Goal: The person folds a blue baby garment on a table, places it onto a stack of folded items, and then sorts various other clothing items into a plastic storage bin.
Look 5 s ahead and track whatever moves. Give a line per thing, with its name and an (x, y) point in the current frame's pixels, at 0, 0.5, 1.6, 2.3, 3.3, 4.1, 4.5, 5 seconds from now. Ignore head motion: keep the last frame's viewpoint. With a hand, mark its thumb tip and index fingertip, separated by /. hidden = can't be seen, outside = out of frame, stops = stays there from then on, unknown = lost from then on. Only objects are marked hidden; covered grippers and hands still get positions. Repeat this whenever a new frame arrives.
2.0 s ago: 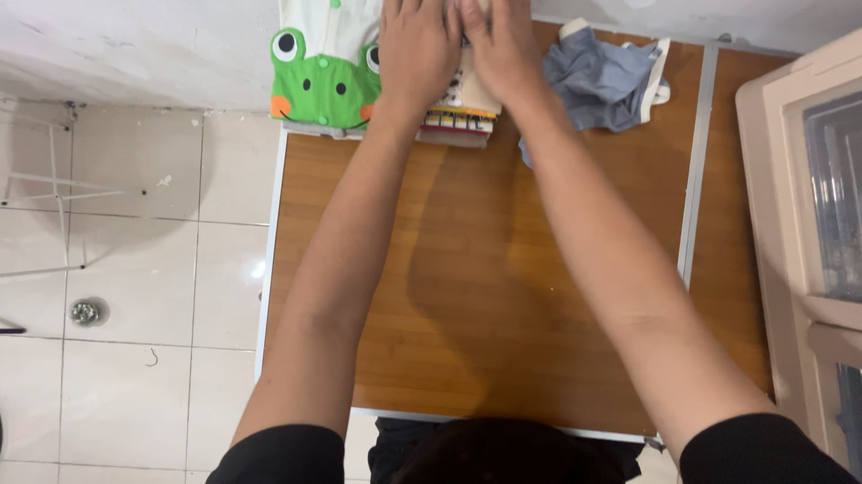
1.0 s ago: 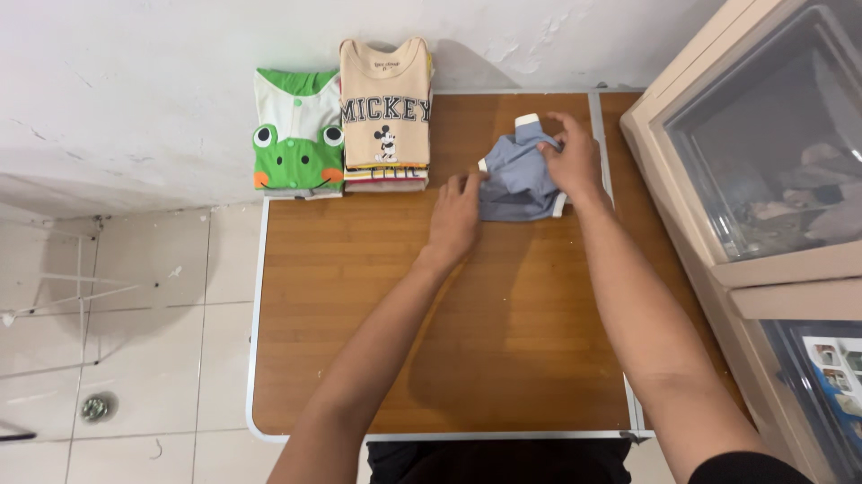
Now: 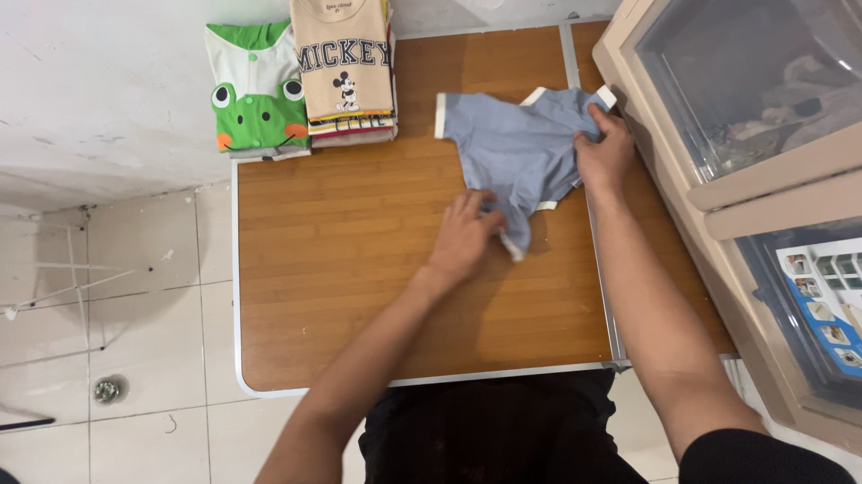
blue baby bodysuit with cream trim: (521, 155) (501, 168) (491, 195) (480, 211) (500, 211) (482, 214) (486, 215) (478, 211)
left hand: (489, 230)/(499, 225) (461, 261)/(467, 244) (475, 262)/(476, 257) (456, 270)/(448, 266) (450, 232)/(440, 218) (425, 242)/(425, 207) (461, 212)/(455, 179) (468, 218)/(451, 179)
right hand: (576, 135)/(588, 106) (568, 158)/(581, 130) (586, 221)/(562, 209) (486, 222)/(493, 183) (488, 211)/(497, 180) (486, 212)/(495, 181) (467, 210)/(467, 178) (504, 202)/(514, 170)

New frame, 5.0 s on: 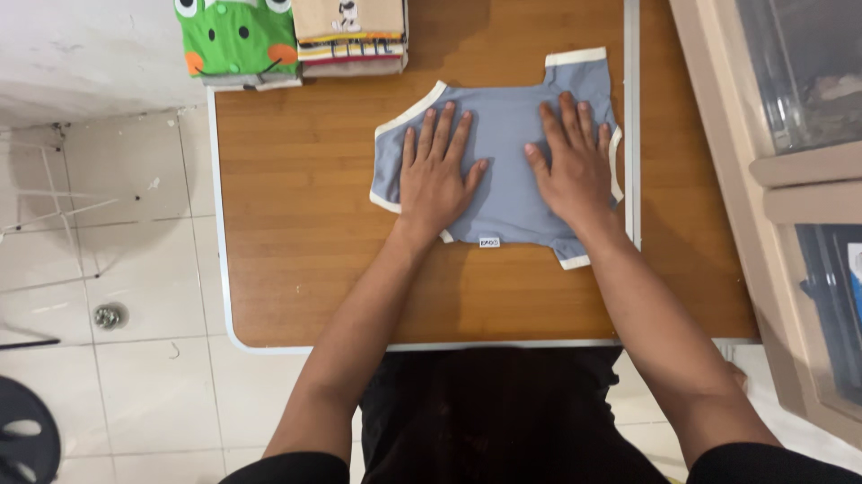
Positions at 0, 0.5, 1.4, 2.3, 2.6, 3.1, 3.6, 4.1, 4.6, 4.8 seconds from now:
left hand: (483, 163)/(466, 115) (483, 148)/(468, 104) (423, 130)/(435, 89) (437, 138)/(445, 125) (438, 146)/(442, 129) (492, 161)/(489, 122) (485, 154)/(473, 110) (468, 150)/(450, 104) (475, 240)/(474, 210) (470, 226)/(475, 208)
right hand: (527, 146)/(543, 105) (510, 145)/(521, 107) (551, 105)/(557, 56) (577, 134)/(573, 128) (580, 154)/(561, 147) (539, 141)/(528, 117) (511, 141)/(518, 110) (510, 146)/(526, 105) (516, 159)/(519, 140) (487, 207)/(489, 194)

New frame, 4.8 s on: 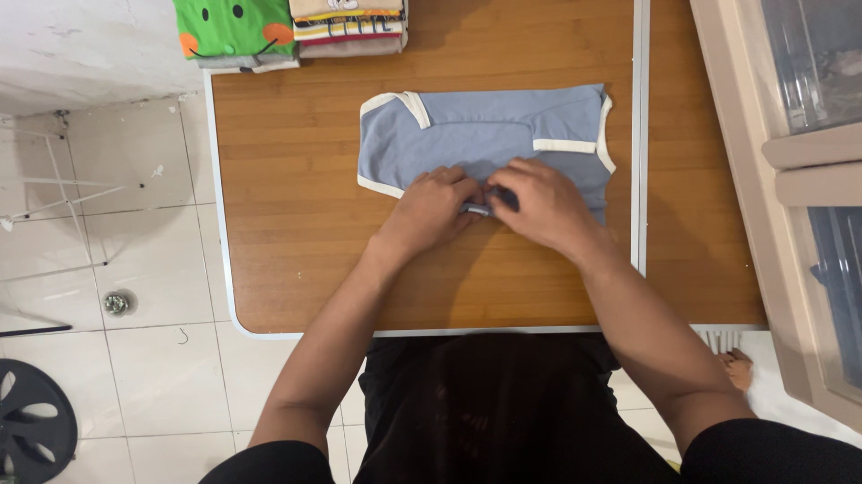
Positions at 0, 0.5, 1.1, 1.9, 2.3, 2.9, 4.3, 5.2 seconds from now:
left hand: (473, 218)/(478, 200) (478, 192)/(471, 183) (477, 149)/(478, 122) (464, 131)/(446, 93) (447, 129)/(435, 91) (467, 168)/(470, 153) (456, 165)/(454, 148) (440, 158)/(440, 143)
right hand: (490, 198)/(493, 185) (525, 214)/(508, 188) (514, 136)/(515, 111) (524, 138)/(565, 93) (524, 138)/(566, 91) (531, 145)/(552, 108) (555, 137)/(562, 123) (584, 136)/(585, 115)

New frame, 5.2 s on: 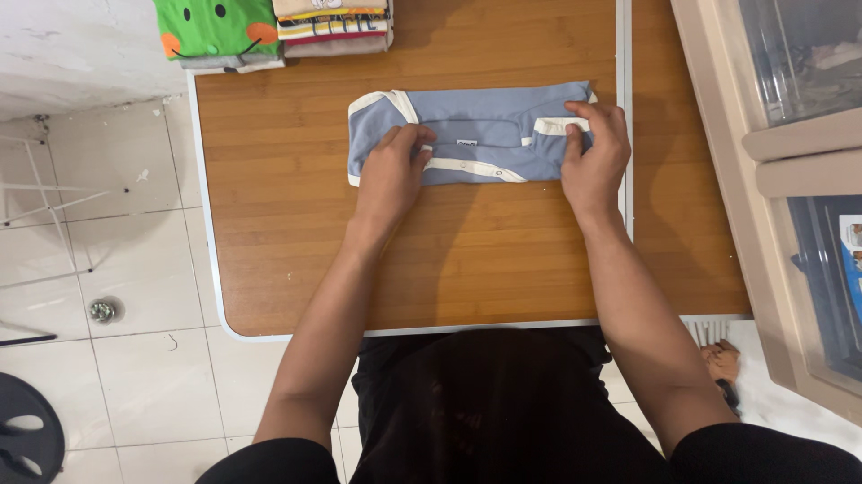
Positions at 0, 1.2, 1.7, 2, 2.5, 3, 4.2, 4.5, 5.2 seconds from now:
left hand: (428, 151)/(427, 136) (453, 161)/(459, 135) (506, 138)/(496, 94) (477, 132)/(467, 89) (449, 129)/(418, 79) (418, 125)/(384, 81) (430, 132)/(433, 110) (447, 146)/(438, 140) (418, 123)/(418, 104)
right hand: (570, 127)/(571, 106) (560, 126)/(564, 109) (519, 116)/(523, 84) (513, 116)/(523, 83) (514, 119)/(525, 82) (514, 120)/(527, 83) (542, 125)/(546, 115) (517, 124)/(527, 84) (519, 121)/(524, 92)

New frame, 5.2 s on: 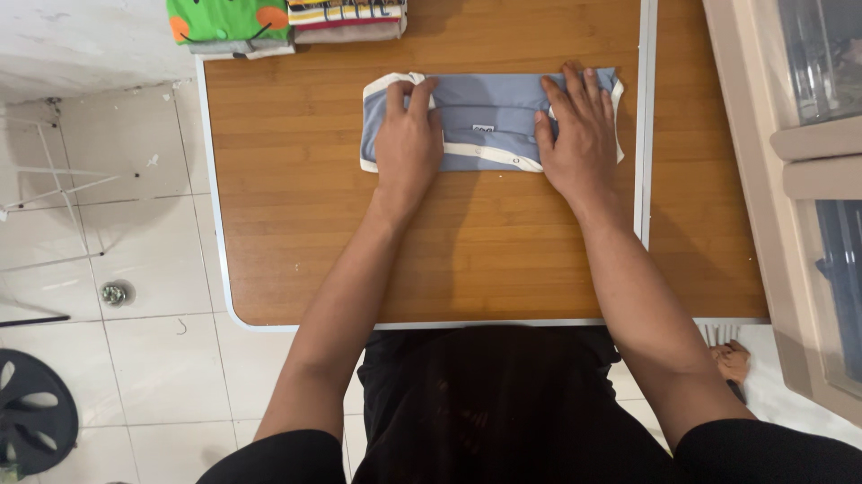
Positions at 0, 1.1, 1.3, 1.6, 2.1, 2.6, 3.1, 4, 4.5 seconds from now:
blue baby bodysuit with cream trim: (490, 122) (492, 121) (492, 121) (492, 121) (485, 121) (484, 118) (484, 116) (525, 116) (549, 106)
left hand: (435, 114)/(435, 94) (500, 133)/(498, 89) (476, 124)/(466, 83) (448, 120)/(442, 87) (381, 119)/(358, 108) (373, 102)/(364, 101) (388, 117)/(363, 82) (468, 97)/(439, 45) (526, 148)/(514, 66)
right hand: (540, 113)/(546, 82) (517, 125)/(532, 84) (512, 135)/(533, 86) (516, 130)/(532, 83) (499, 126)/(520, 84) (462, 135)/(487, 88) (466, 128)/(474, 91) (489, 102)/(484, 103) (591, 112)/(580, 88)

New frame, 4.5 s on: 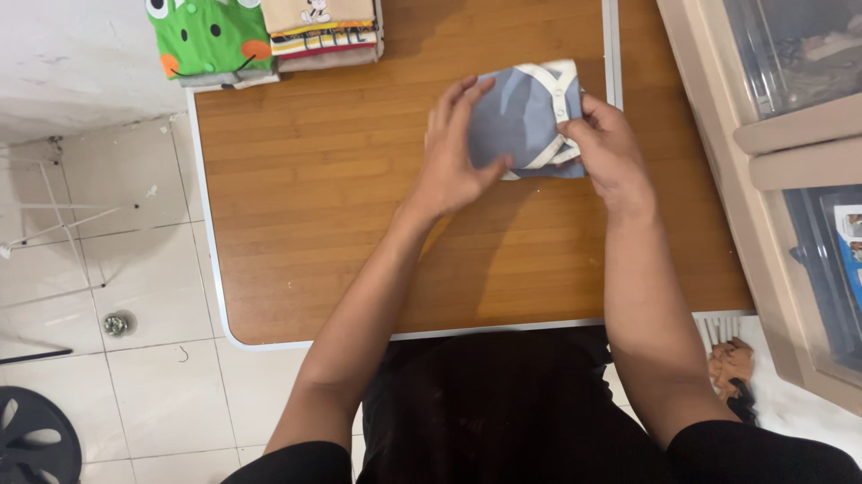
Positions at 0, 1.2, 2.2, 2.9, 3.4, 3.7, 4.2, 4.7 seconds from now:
blue baby bodysuit with cream trim: (523, 121) (529, 126) (526, 129) (542, 122) (510, 143) (509, 132) stops
left hand: (503, 160)/(486, 85) (552, 183)/(566, 129) (583, 175)/(579, 115) (489, 74)/(521, 79) (491, 117)/(469, 74) (490, 108)/(500, 66) (539, 109)/(544, 68) (539, 108)/(544, 68)
right hand: (562, 125)/(551, 104) (580, 124)/(593, 104) (593, 118)/(593, 109) (580, 115)/(567, 90) (525, 140)/(546, 99) (545, 152)/(563, 127) (561, 154)/(567, 129) (481, 202)/(499, 194)

